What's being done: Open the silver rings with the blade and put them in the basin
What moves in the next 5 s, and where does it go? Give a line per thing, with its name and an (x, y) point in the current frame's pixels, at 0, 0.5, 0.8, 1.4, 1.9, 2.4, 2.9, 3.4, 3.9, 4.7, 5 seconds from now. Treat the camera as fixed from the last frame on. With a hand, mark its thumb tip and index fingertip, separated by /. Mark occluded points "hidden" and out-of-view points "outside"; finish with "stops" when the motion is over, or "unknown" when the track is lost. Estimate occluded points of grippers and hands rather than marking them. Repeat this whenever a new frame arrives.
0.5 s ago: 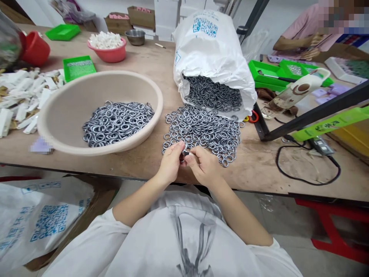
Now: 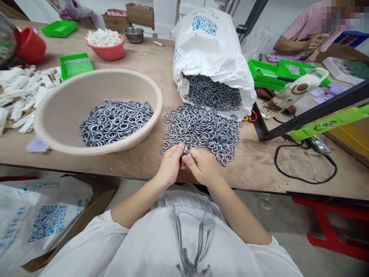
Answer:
small blade with white handle: (187, 155) (206, 134) (215, 138) (201, 150) (197, 152) (192, 157) (201, 138) (203, 153) (202, 152) (206, 148) (193, 142)
bunch of silver rings: (183, 155) (178, 152) (181, 155) (191, 159) (186, 159) (187, 161) (179, 162) (193, 159) (191, 163) (193, 171) (170, 160)
left hand: (188, 144)/(184, 155) (182, 148)/(184, 144) (188, 143)/(186, 149) (197, 151)/(194, 160) (192, 147)/(189, 158) (194, 155)/(188, 164) (184, 153)/(189, 151) (197, 146)/(195, 154) (198, 148)/(195, 158) (200, 158)/(191, 169) (175, 148)/(174, 153)
right hand: (186, 152)/(191, 162) (204, 137)/(206, 137) (204, 136)/(204, 140) (193, 152)/(193, 148) (200, 151)/(195, 159) (194, 155)/(195, 165) (200, 139)/(201, 140) (194, 149)/(191, 149) (194, 152)/(191, 150) (204, 147)/(204, 158) (189, 146)/(190, 141)

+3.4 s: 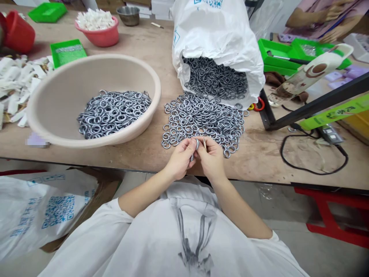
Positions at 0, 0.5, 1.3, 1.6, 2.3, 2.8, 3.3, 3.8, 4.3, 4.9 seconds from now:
small blade with white handle: (205, 145) (203, 144) (208, 140) (194, 133) (197, 148) (189, 151) (206, 132) (191, 139) (206, 137) (200, 145)
bunch of silver rings: (194, 151) (191, 155) (194, 163) (170, 152) (185, 151) (185, 152) (178, 154) (167, 153) (179, 147) (188, 152)
left hand: (197, 138)/(196, 145) (199, 139)/(196, 150) (200, 150)/(192, 161) (175, 140)/(173, 145) (190, 139)/(187, 148) (191, 137)/(187, 147) (187, 142)/(181, 153) (171, 142)/(170, 144) (193, 143)/(191, 144) (195, 142)/(192, 153)
right hand: (195, 141)/(192, 141) (195, 143)/(191, 141) (206, 138)/(205, 150) (189, 138)/(191, 132) (185, 149)/(191, 145) (189, 153)/(188, 158) (200, 133)/(203, 138) (188, 141)/(189, 138) (195, 135)/(198, 142) (192, 145)/(193, 146)

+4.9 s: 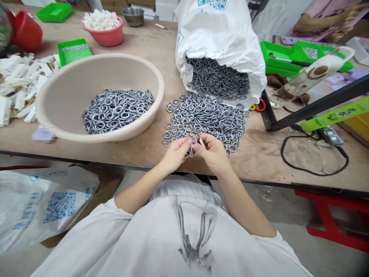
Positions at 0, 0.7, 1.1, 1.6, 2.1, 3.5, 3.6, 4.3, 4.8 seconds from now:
small blade with white handle: (202, 142) (199, 145) (213, 140) (207, 144) (210, 139) (226, 132) (231, 136) (220, 137) (213, 144)
left hand: (197, 139)/(194, 150) (198, 144)/(194, 155) (197, 142)/(193, 151) (192, 139)/(191, 149) (198, 145)/(192, 153) (187, 148)/(179, 126) (189, 148)/(180, 126) (198, 136)/(198, 138) (204, 134)/(200, 142)
right hand: (194, 141)/(195, 143) (197, 144)/(200, 155) (199, 139)/(200, 146) (194, 142)/(199, 147) (201, 141)/(203, 144) (224, 137)/(218, 129) (229, 137)/(222, 131) (214, 139)/(212, 133) (203, 143)/(204, 143)

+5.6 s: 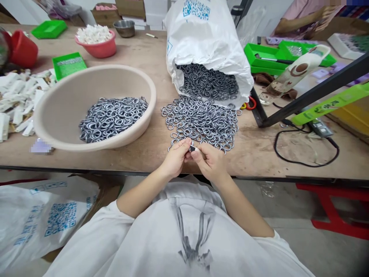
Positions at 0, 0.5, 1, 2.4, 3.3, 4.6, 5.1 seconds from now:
small blade with white handle: (194, 148) (193, 151) (194, 149) (192, 144) (196, 133) (201, 141) (190, 153)
bunch of silver rings: (190, 145) (190, 147) (188, 146) (182, 150) (185, 165) (185, 155) (183, 155)
left hand: (195, 139)/(189, 149) (196, 140)/(189, 151) (191, 150)/(186, 161) (187, 141)/(183, 153) (189, 158)/(184, 170) (190, 142)/(186, 154) (188, 142)/(183, 153)
right hand: (193, 153)/(194, 157) (191, 155)/(198, 163) (185, 149)/(189, 150) (190, 146)/(188, 152) (191, 133)/(194, 140) (191, 141)/(192, 144) (186, 155)/(190, 161)

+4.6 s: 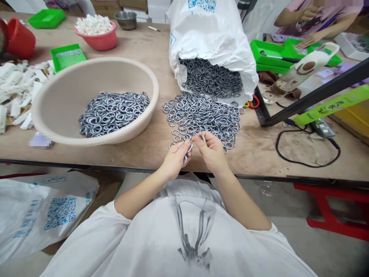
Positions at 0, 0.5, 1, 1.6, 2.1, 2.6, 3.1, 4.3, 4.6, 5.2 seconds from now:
small blade with white handle: (204, 138) (192, 150) (187, 147) (180, 129) (186, 129) (205, 141) (206, 137) (177, 123) (191, 136) (200, 139)
bunch of silver rings: (187, 152) (185, 152) (180, 152) (168, 146) (170, 144) (192, 145) (192, 148) (160, 153) (178, 142) (185, 149)
left hand: (193, 139)/(188, 152) (191, 139)/(185, 151) (189, 142)/(183, 154) (169, 139)/(172, 139) (179, 133)/(175, 139) (196, 140)/(190, 148) (196, 143)/(191, 153) (166, 139)/(162, 146) (182, 134)/(180, 141) (186, 138)/(191, 152)
right hand: (193, 138)/(194, 141) (188, 152)/(191, 159) (188, 145)/(193, 155) (184, 131)/(184, 131) (185, 134)/(185, 137) (193, 144)/(195, 139) (200, 139)/(198, 146) (174, 126)/(175, 130) (181, 135)/(182, 144) (191, 140)/(186, 143)

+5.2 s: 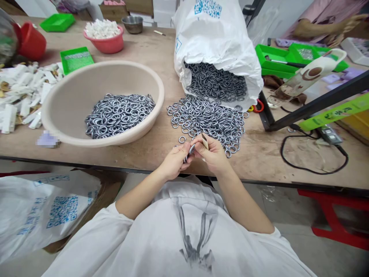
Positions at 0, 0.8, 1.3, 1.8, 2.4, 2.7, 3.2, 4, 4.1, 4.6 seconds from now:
small blade with white handle: (205, 142) (192, 151) (204, 142) (181, 136) (207, 148) (207, 149) (196, 150) (175, 145) (177, 144) (206, 145)
bunch of silver rings: (189, 152) (185, 155) (191, 159) (113, 101) hidden hidden hidden hidden hidden hidden
silver ring: hidden hidden hidden hidden (192, 142) (194, 148) (189, 149) (149, 144) (153, 146) (190, 143)
left hand: (190, 141)/(194, 155) (192, 141)/(186, 151) (193, 151)/(187, 162) (121, 101)/(121, 95) (192, 140)/(196, 144) (194, 143)/(192, 153) (190, 138)/(187, 154) (148, 133)/(153, 136) (154, 135)/(156, 139) (197, 141)/(200, 141)
right hand: (195, 143)/(190, 146) (191, 154)/(198, 161) (200, 141)/(203, 151) (180, 139)/(184, 139) (194, 144)/(195, 145) (193, 150)/(193, 143) (193, 152)/(195, 156) (173, 150)/(176, 145) (174, 148)/(177, 145) (193, 141)/(198, 146)

